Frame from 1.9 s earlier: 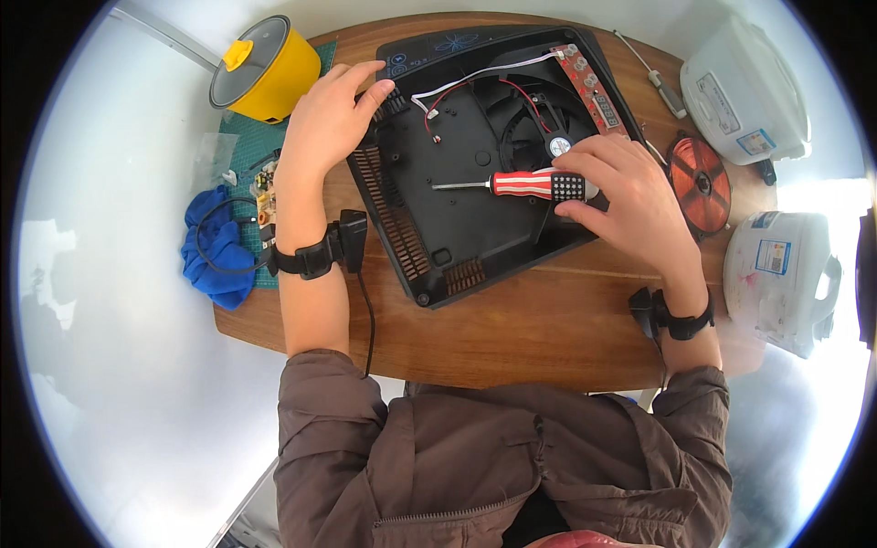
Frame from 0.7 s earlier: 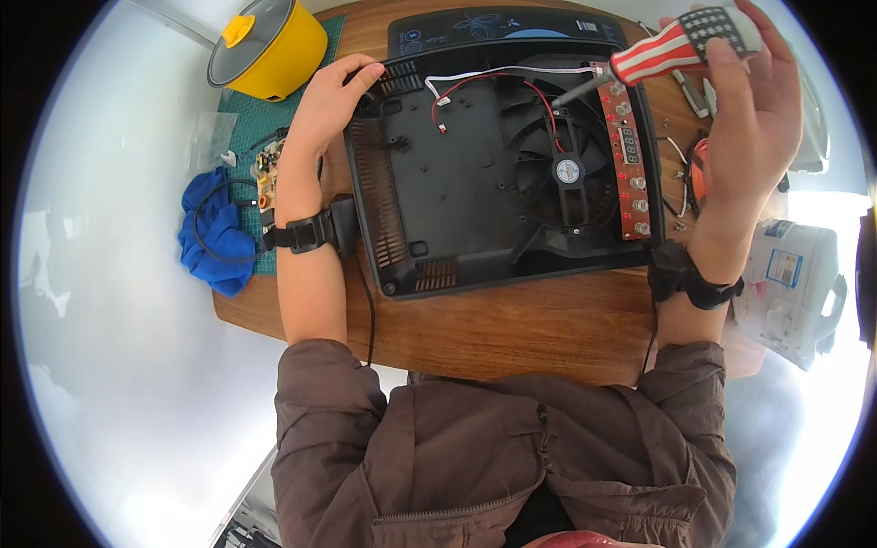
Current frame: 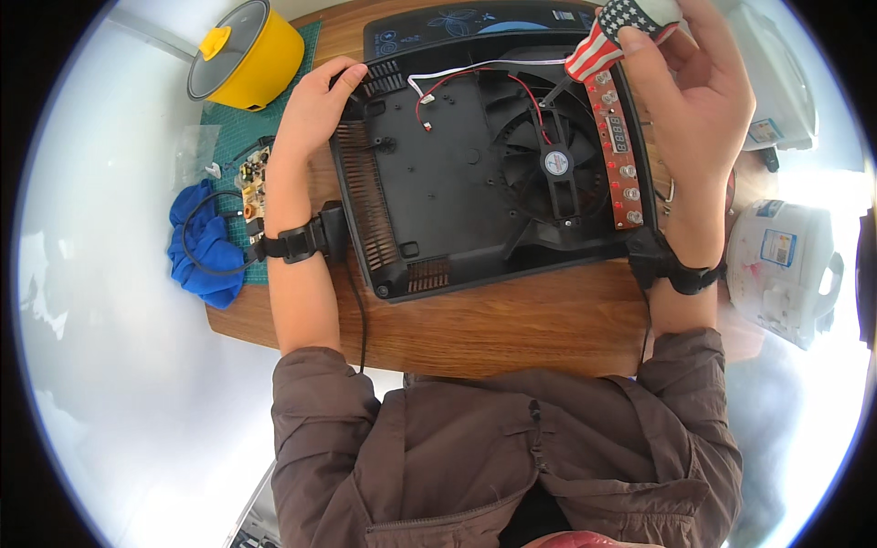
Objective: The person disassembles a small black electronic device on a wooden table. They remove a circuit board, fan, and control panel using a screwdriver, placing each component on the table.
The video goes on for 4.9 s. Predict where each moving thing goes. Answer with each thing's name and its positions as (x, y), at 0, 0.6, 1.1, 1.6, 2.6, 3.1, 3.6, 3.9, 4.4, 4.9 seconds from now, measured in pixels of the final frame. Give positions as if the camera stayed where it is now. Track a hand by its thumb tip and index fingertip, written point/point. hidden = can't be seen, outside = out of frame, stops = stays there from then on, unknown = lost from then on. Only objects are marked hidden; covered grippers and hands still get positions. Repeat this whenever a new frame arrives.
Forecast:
flag-patterned screwdriver: (603, 45) (588, 54) (588, 55) (586, 54) (586, 55) (584, 52) (571, 57) (590, 59) (601, 54) (595, 53)
left hand: (362, 69)/(359, 75) (362, 68)/(358, 74) (362, 69)/(358, 73) (363, 68)/(359, 72) (363, 68)/(360, 75) (366, 68)/(362, 71) (368, 68)/(364, 72) (351, 59)/(346, 46) (401, 71)/(385, 39) (410, 89)/(395, 47)
right hand: (632, 34)/outside (619, 35)/outside (622, 31)/outside (622, 33)/outside (626, 36)/outside (615, 30)/outside (595, 19)/outside (620, 20)/outside (630, 20)/outside (635, 23)/outside

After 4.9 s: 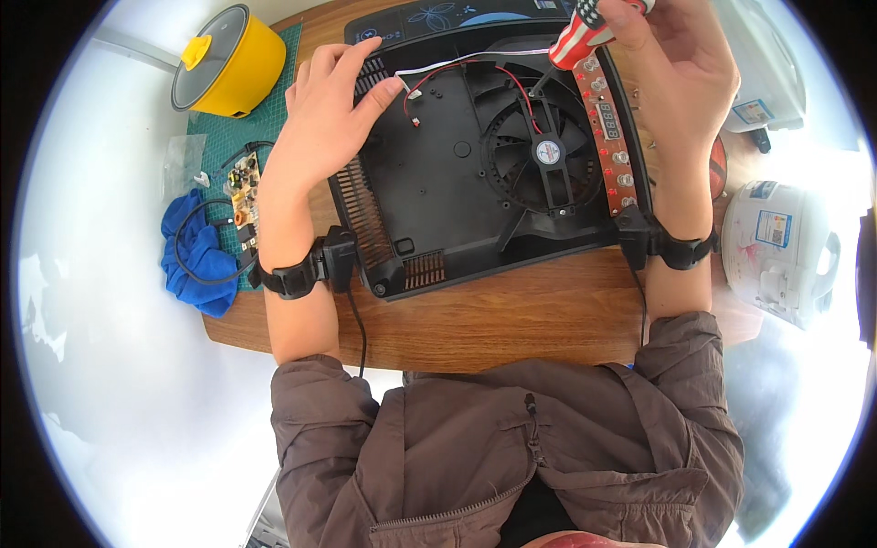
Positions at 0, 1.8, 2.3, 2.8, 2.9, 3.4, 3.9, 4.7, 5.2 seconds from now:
flag-patterned screwdriver: (578, 38) (567, 38) (577, 40) (588, 29) (587, 29) (587, 35) (596, 31) stops
right hand: (618, 7)/outside (588, 11)/outside (598, 14)/outside (610, 7)/outside (603, 1)/outside (607, 4)/outside (614, 17)/outside (580, 13)/outside (582, 11)/outside

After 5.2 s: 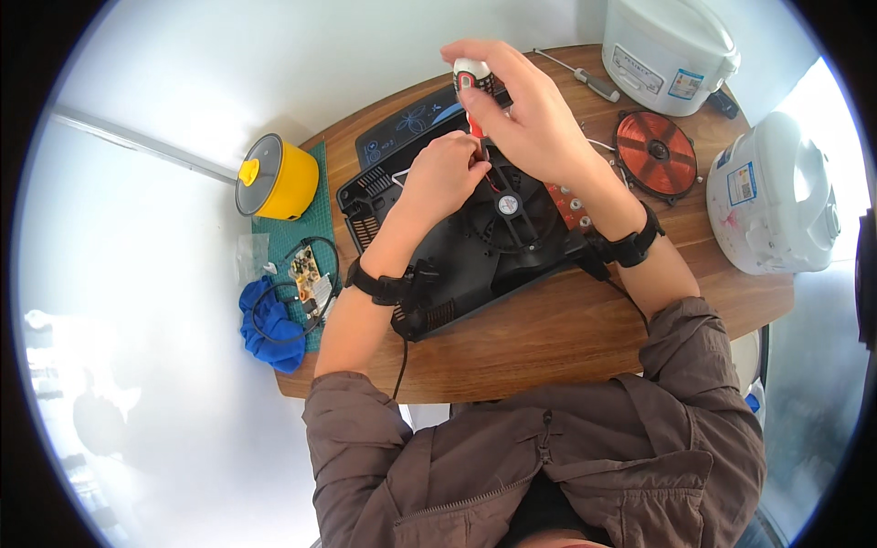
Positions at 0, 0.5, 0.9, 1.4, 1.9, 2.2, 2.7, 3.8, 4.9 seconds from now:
flag-patterned screwdriver: (474, 110) (488, 92) (506, 156) (522, 171) (511, 127) (509, 137) (495, 149) (470, 155) (468, 140)
black plastic cooker housing: (466, 225) (466, 225) (466, 225) (466, 225) (472, 218) (468, 211) (454, 187) (452, 164) (461, 155)
small metal screw: hidden (485, 158) (426, 159) hidden hidden hidden hidden hidden hidden
left hand: (487, 166)/(477, 164) (485, 163)/(475, 160) (425, 160)/(422, 156) (324, 181)/(329, 178) (356, 186)/(349, 215) (343, 173)/(357, 194) (320, 168)/(327, 171) (451, 234)/(447, 199) (488, 219)/(452, 193)
right hand: (461, 102)/(448, 54) (496, 79)/(473, 26) (517, 136)/(475, 96) (536, 158)/(498, 123) (523, 104)/(495, 63) (523, 114)/(503, 66) (508, 131)/(484, 84) (489, 144)/(467, 89) (472, 125)/(461, 71)

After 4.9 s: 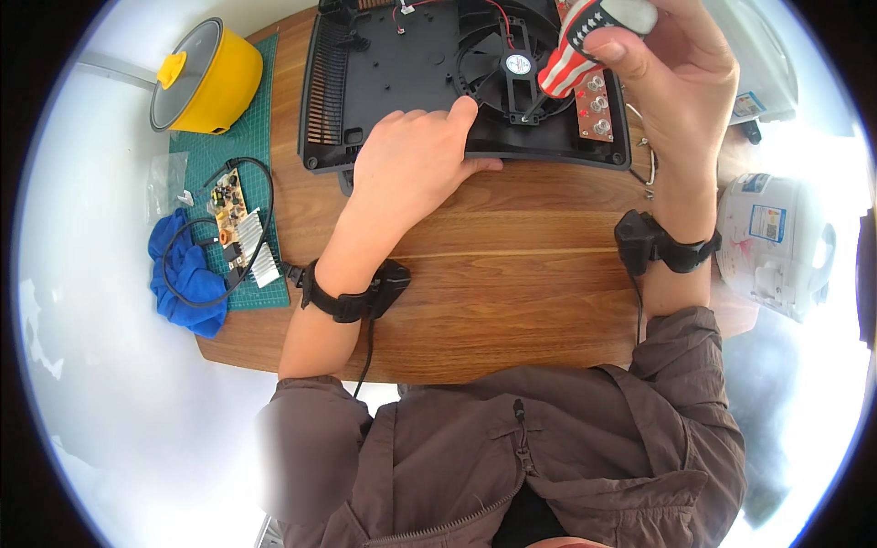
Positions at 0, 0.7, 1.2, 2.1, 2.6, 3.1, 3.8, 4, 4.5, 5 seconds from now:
flag-patterned screwdriver: (570, 63) (551, 55) (567, 54) (576, 61) (573, 57) (570, 56) (572, 58) (576, 60) (601, 69) (591, 38)
right hand: (593, 48)/outside (576, 17)/outside outside (641, 34)/outside (641, 6)/outside outside (625, 14)/outside outside (580, 14)/outside (575, 26)/outside

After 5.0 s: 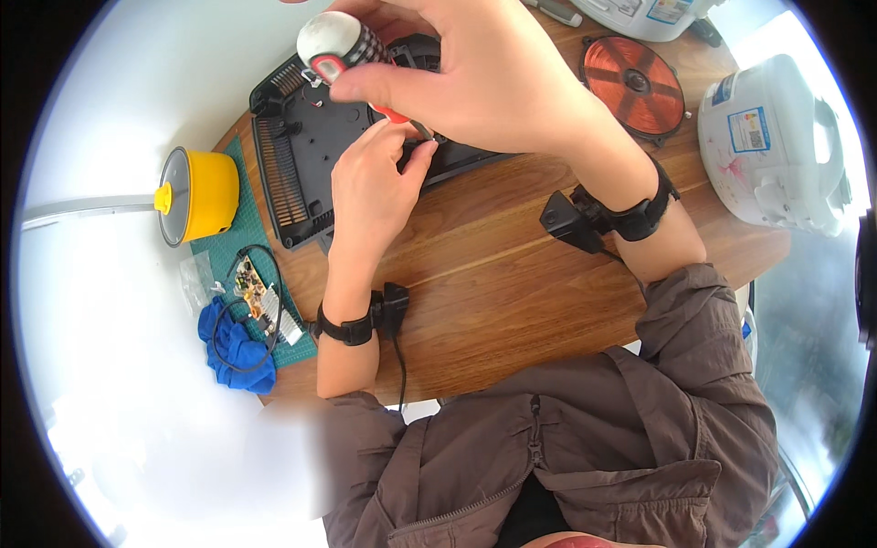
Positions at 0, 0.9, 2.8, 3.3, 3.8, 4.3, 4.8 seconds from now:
flag-patterned screwdriver: (370, 79) (393, 79) (494, 52) (480, 53) (462, 54) (459, 12) (444, 14)
small metal screw: (434, 138) (416, 142) (519, 207) stops
left hand: (431, 146)/(415, 143) (418, 139)/(401, 135) (514, 217)/(514, 203) (492, 224)/(503, 196) (405, 183)/(384, 150) (418, 167)/(392, 137) (438, 148)/(419, 135)
right hand: (352, 81)/outside outside unknown

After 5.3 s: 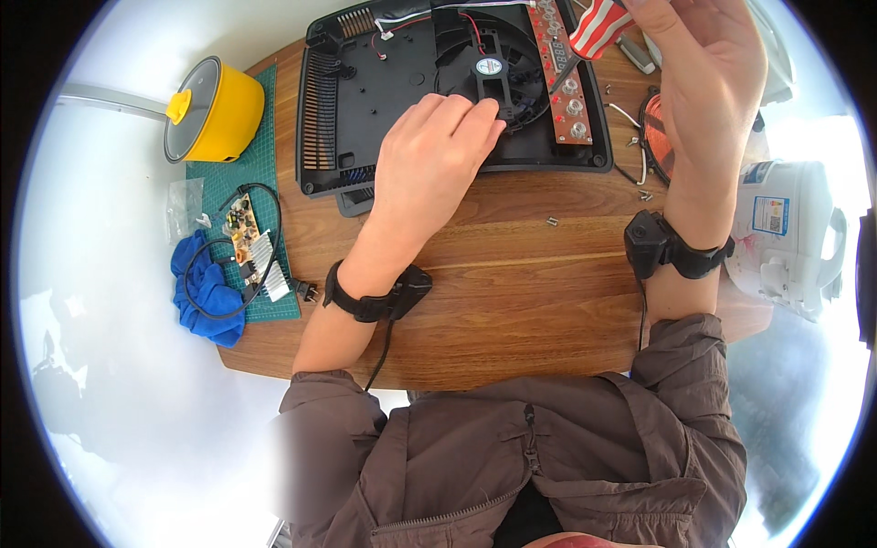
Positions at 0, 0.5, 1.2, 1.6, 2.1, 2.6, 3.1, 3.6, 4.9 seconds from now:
flag-patterned screwdriver: (600, 26) (635, 22) (708, 44) (703, 36) (698, 29) (697, 55) (615, 92) (625, 82) (607, 91)
black cooling fan: (488, 66) (461, 33) outside outside outside outside outside outside outside
left hand: (490, 125)/(491, 108) (477, 57)/(481, 45) outside outside outside (180, 29)/(189, 22) (204, 49)/(219, 33) (279, 24)/(307, 6) (332, 7)/outside

